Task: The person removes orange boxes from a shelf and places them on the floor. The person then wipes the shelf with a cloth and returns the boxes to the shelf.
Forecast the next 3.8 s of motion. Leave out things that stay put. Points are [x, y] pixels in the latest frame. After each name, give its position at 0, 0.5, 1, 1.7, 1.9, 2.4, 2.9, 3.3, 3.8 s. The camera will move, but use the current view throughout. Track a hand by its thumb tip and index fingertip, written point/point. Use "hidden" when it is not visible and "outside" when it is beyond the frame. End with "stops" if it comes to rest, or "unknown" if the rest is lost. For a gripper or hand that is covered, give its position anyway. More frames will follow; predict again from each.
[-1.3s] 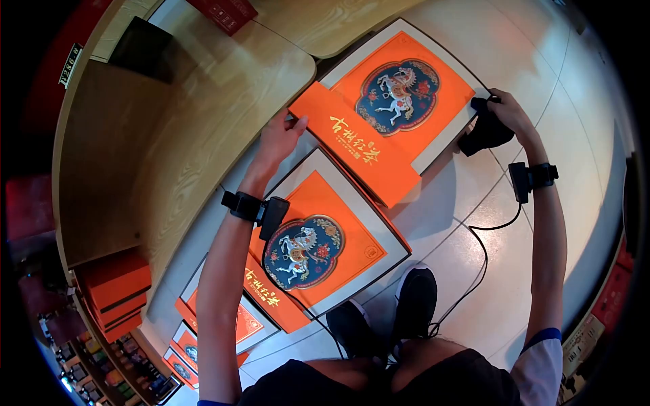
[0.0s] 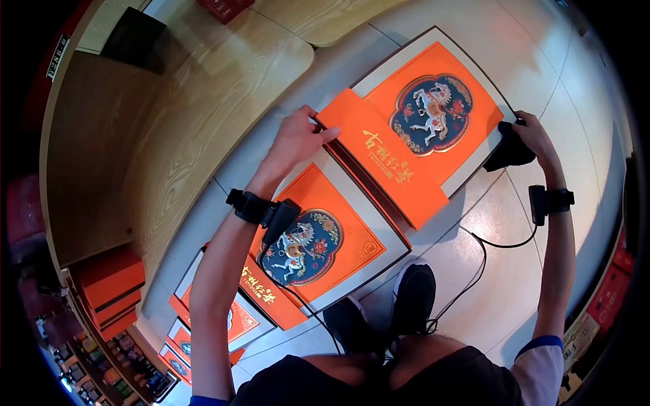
dark navy cloth: [510, 148] [518, 124] [301, 132] [259, 145] [260, 144] [268, 136] [277, 128] [282, 122] [297, 112]
left hand: [337, 130]/[316, 119] [292, 117]/[276, 103] [252, 137]/[227, 105] [238, 144]/[234, 103] stops
right hand: [514, 124]/[510, 114] [510, 70]/[523, 87] [294, 94]/[293, 90] [258, 135]/[254, 116] [262, 126]/[257, 112] [276, 116]/[272, 102] [288, 104]/[284, 92] [295, 96]/[291, 83] [314, 86]/[309, 70]

